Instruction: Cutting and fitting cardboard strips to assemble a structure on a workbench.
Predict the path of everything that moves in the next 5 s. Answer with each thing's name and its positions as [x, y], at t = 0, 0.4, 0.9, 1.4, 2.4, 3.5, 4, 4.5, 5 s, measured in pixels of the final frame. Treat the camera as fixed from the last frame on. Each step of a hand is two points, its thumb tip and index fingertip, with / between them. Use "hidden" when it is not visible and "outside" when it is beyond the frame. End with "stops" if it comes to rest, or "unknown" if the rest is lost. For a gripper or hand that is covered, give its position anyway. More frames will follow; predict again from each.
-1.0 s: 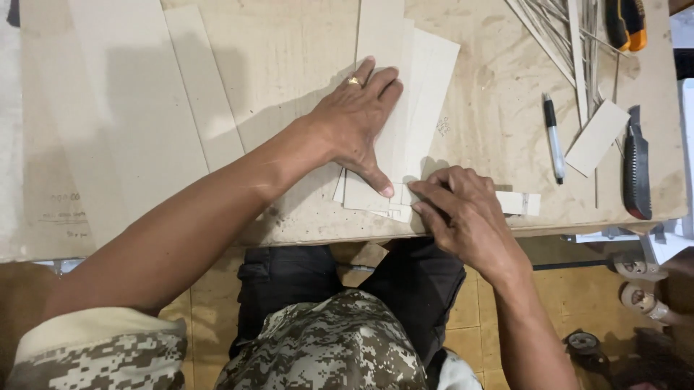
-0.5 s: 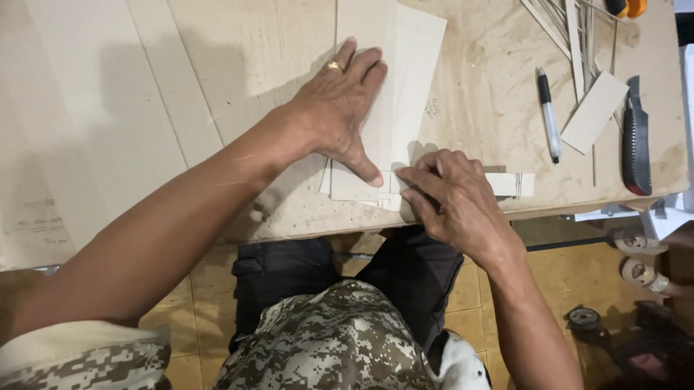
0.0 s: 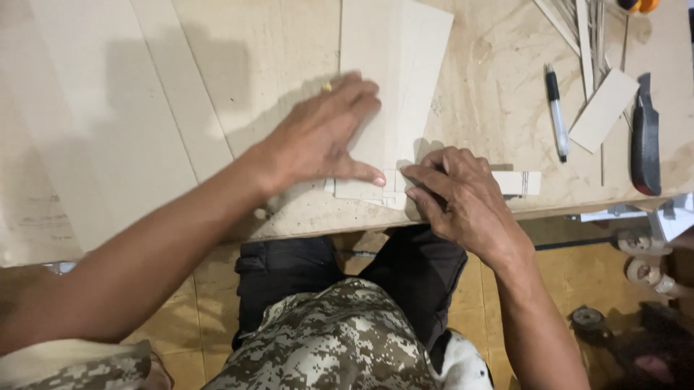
small cardboard measuring strip with pen marks: [462, 182] [462, 182] [462, 182] [462, 182] [462, 182] [462, 181] [462, 180] [490, 141] [477, 5]
left hand: [385, 184]/[380, 108] [370, 210]/[379, 104] [370, 208]/[376, 106] [371, 208]/[378, 105] [371, 208]/[378, 105] [381, 191]/[378, 108] [381, 191]/[377, 108] [372, 181]/[380, 104] [378, 184]/[388, 61]
right hand: [410, 193]/[403, 170] [410, 193]/[404, 170] [411, 193]/[403, 169] [411, 193]/[403, 169] [412, 193]/[404, 169] [410, 190]/[403, 167] [410, 193]/[403, 168] [444, 153]/[437, 123] [426, 14]/outside

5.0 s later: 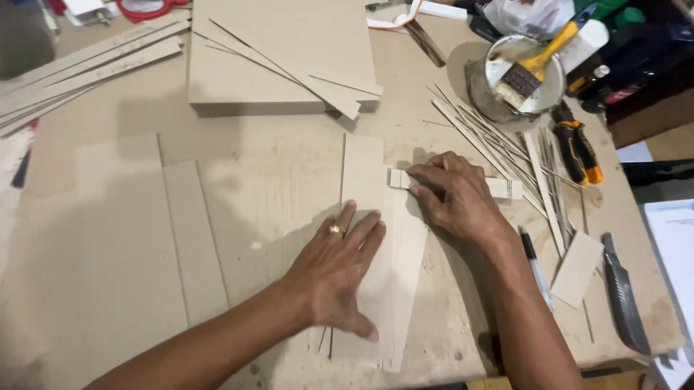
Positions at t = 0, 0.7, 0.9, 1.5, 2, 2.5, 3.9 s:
left hand: [374, 343]/[382, 225] [374, 353]/[384, 219] [373, 356]/[384, 219] [374, 358]/[385, 220] stops

